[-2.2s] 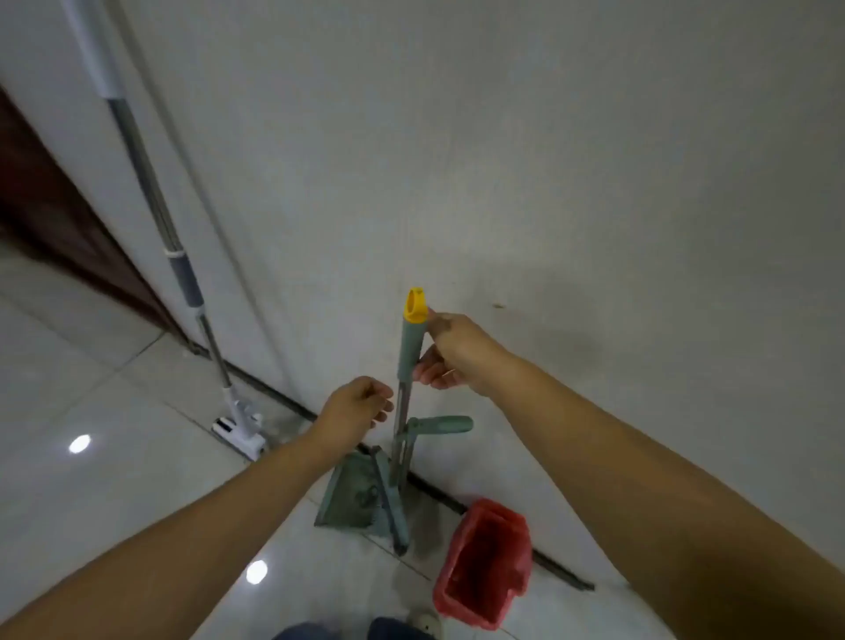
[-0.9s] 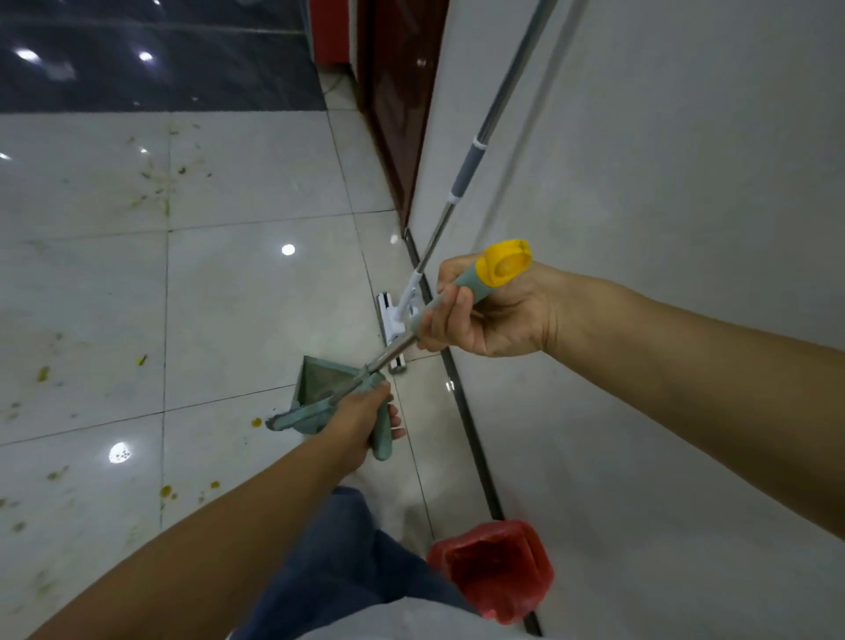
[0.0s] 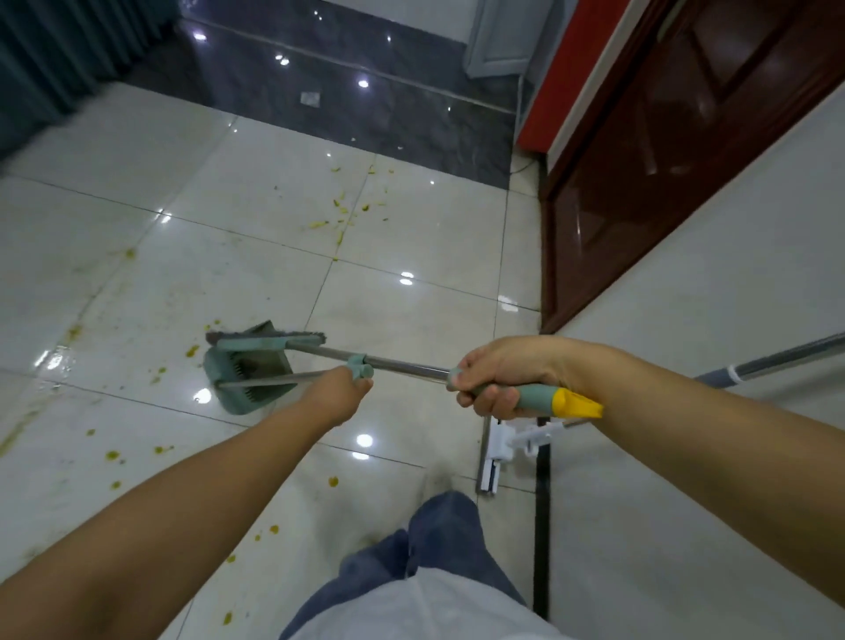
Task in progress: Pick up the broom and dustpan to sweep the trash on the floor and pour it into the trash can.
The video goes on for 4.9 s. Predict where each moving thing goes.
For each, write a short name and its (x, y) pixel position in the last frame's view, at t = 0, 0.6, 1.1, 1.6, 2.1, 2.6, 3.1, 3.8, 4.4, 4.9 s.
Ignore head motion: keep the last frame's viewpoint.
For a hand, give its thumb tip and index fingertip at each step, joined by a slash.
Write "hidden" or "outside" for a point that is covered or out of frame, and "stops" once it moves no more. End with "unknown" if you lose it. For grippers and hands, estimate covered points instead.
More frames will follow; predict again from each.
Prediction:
green broom with yellow handle tip: (396, 367) (363, 217) (288, 249) (245, 242) (267, 188) (217, 167) (209, 173) (208, 179) (234, 178) (307, 149)
green long-handled dustpan: (251, 372) (277, 327) (217, 303) (132, 256) (142, 217) (136, 201) (147, 211) (142, 198) (150, 209) (240, 154)
left hand: (368, 373)/(361, 391) (231, 275)/(231, 305) (158, 292)/(167, 325) (116, 268)/(126, 295) (128, 238)/(137, 265) (133, 225)/(148, 254) (145, 238)/(158, 263) (147, 231)/(158, 252) (158, 239)/(170, 263) (235, 190)/(247, 204)
right hand: (453, 388)/(456, 390) (397, 233)/(406, 227) (314, 242)/(317, 244) (265, 229)/(263, 229) (290, 172)/(285, 175) (242, 146)/(240, 151) (221, 151)/(219, 149) (220, 159)/(219, 159) (249, 163)/(246, 163) (324, 132)/(322, 135)

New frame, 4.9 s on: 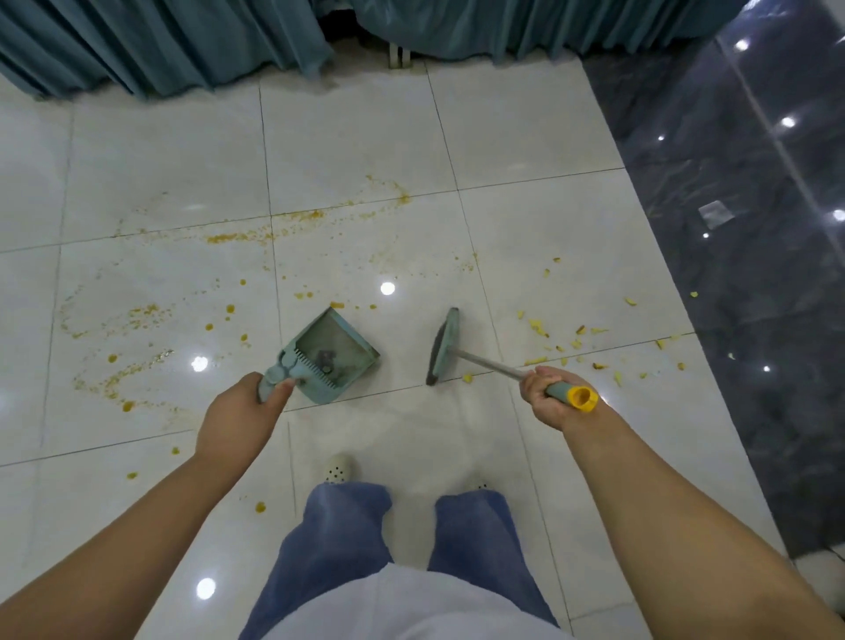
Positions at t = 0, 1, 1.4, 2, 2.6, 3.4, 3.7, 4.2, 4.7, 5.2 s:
green broom with yellow handle tip: (491, 366) (553, 466) (455, 569) (525, 475) (754, 384) (820, 426) (829, 374) (726, 243) (748, 258) outside
green long-handled dustpan: (331, 355) (417, 492) (305, 615) (409, 590) (651, 433) (715, 376) (706, 328) (659, 260) (684, 236) (770, 242)
left hand: (288, 376)/(269, 408) (380, 540)/(369, 572) outside (373, 637)/outside (625, 479)/(615, 506) (695, 412)/(682, 436) (680, 366)/(670, 386) (636, 297)/(623, 315) (664, 266)/(654, 280) (737, 256)/(721, 268)
right hand: (535, 371)/(528, 373) (589, 476)/(587, 481) (496, 566)/(497, 577) (565, 465)/(564, 470) (812, 395)/(795, 393) outside outside (760, 254)/(764, 255) (808, 271)/(794, 266) outside

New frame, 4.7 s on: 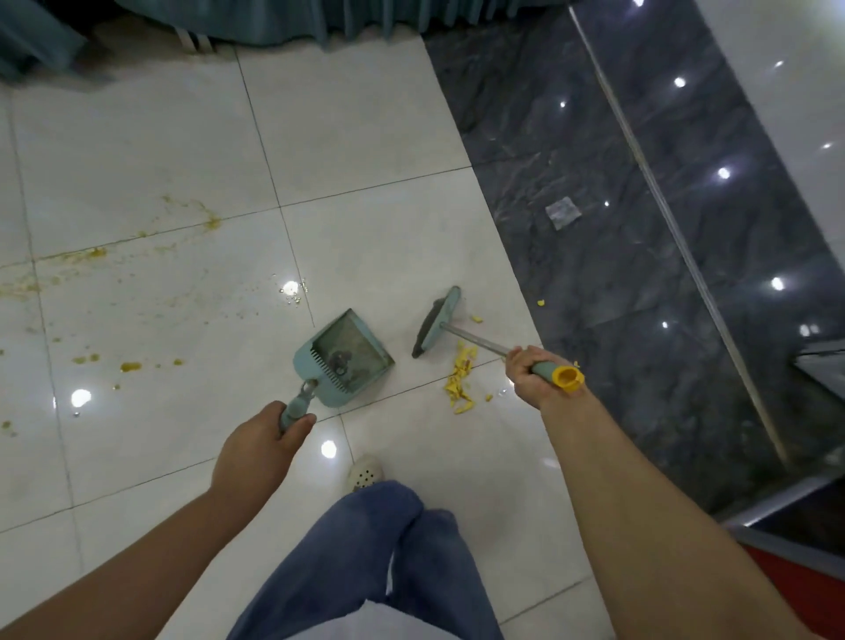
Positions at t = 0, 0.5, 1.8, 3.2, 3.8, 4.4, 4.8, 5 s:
green broom with yellow handle tip: (478, 340) (565, 395) (721, 240) (654, 393) (723, 440) (631, 475) (618, 462) (608, 424)
green long-handled dustpan: (345, 358) (448, 357) (643, 225) (565, 298) (585, 351) (543, 401) (504, 436) (498, 445)
left hand: (308, 410)/(288, 436) (397, 387)/(378, 405) (625, 247)/(609, 266) (539, 315)/(520, 337) (552, 359)/(528, 379) (504, 412)/(479, 432) (463, 451)/(442, 475) (453, 475)/(434, 504)
right hand: (533, 358)/(522, 349) (618, 427)/(609, 427) (719, 256)/(732, 251) (678, 424)/(669, 424) (729, 461)/(739, 469) (634, 497)/(639, 510) (625, 499)/(628, 496) (610, 457)/(610, 456)

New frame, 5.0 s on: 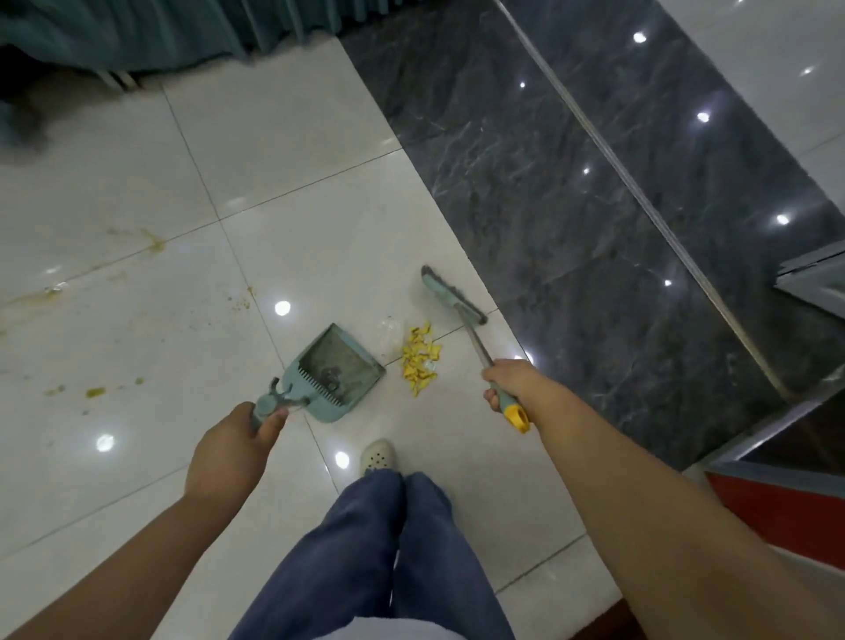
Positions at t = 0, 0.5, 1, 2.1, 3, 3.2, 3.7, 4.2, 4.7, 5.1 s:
green broom with yellow handle tip: (478, 346) (474, 414) (505, 410) (394, 519) (313, 517) (271, 558) (281, 537) outside (280, 620) outside
green long-handled dustpan: (334, 373) (361, 439) (357, 478) (245, 567) (136, 607) (130, 608) outside outside outside outside
bunch of yellow scraps: (420, 358) (433, 396) (429, 401) (270, 524) (175, 559) (173, 558) (149, 588) outside outside outside
left hand: (278, 405)/(260, 437) (292, 489)/(279, 520) (285, 515)/(270, 546) (183, 595)/(168, 627) outside outside outside outside outside outside
right hand: (484, 379)/(482, 378) (516, 454)/(503, 438) (526, 449)/(524, 446) (414, 548)/(415, 564) (332, 536)/(335, 552) (300, 575)/(313, 586) (314, 556)/(317, 576) outside outside/(307, 632) outside

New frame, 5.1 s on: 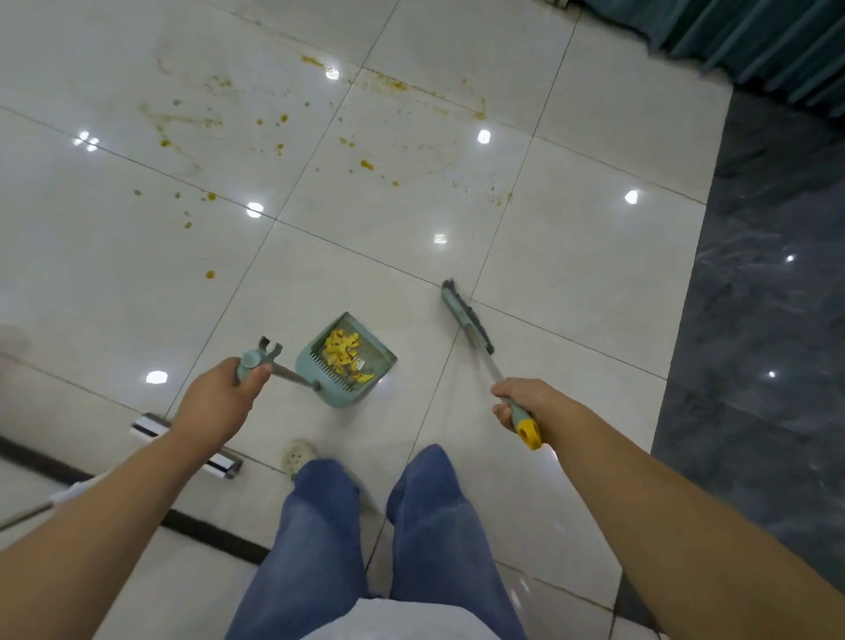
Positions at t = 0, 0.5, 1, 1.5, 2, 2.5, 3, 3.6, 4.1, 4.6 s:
green broom with yellow handle tip: (491, 368) (305, 370) (131, 273) outside outside outside outside outside outside outside
green long-handled dustpan: (346, 359) (205, 357) outside outside outside outside outside outside outside outside
bunch of yellow scraps: (345, 354) (200, 347) outside outside outside outside outside outside outside outside
left hand: (267, 360)/(252, 389) (147, 344)/(127, 375) outside outside outside outside outside outside outside outside
right hand: (492, 394)/(493, 399) (328, 401)/(337, 386) (152, 292)/(170, 290) outside outside outside outside outside outside outside

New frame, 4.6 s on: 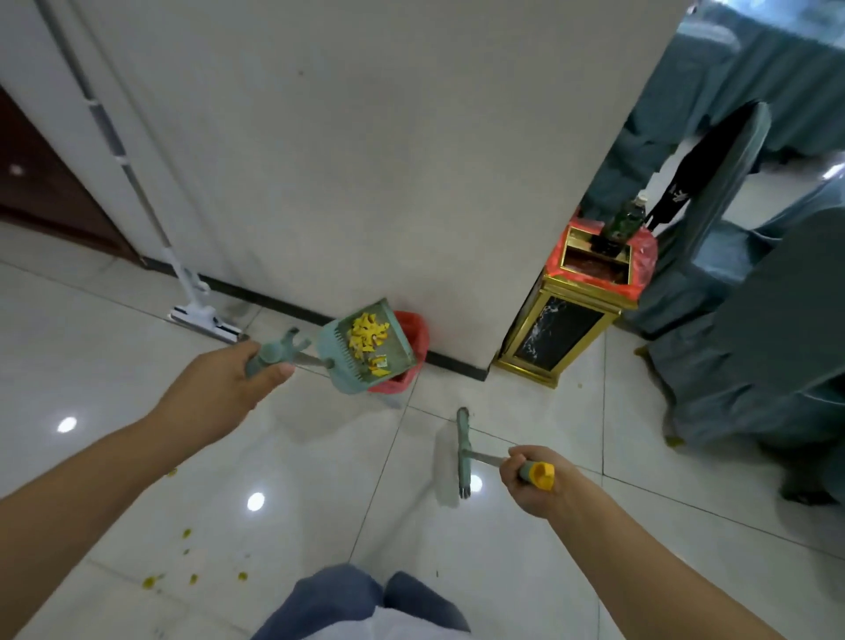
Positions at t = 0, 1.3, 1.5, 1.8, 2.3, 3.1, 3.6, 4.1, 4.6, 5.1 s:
green broom with yellow handle tip: (487, 459) (460, 477) (453, 486) (447, 502) (455, 508) (403, 458) (403, 416) (378, 370) (361, 346) (242, 306)
green long-handled dustpan: (367, 346) (349, 326) (351, 328) (354, 351) (344, 329) (225, 390) (234, 399) (250, 404) (248, 404) (221, 386)
bunch of yellow scraps: (368, 339) (336, 348) (336, 354) (338, 382) (346, 397) hidden hidden hidden hidden hidden
left hand: (291, 358)/(263, 381) (288, 456)/(293, 432) (267, 473)/(275, 453) (272, 494)/(280, 471) (257, 476)/(268, 452) (224, 458)/(212, 443) (216, 380)/(196, 396) (207, 370)/(200, 392) (217, 390)/(219, 411) (215, 384)/(224, 397)
right hand: (506, 453)/(510, 457) (482, 481)/(484, 485) (477, 485)/(481, 489) (475, 505)/(477, 509) (475, 505)/(477, 509) (411, 470)/(411, 470) (419, 487)/(425, 456) (402, 430)/(407, 407) (381, 399)/(390, 374) (285, 297)/(271, 297)

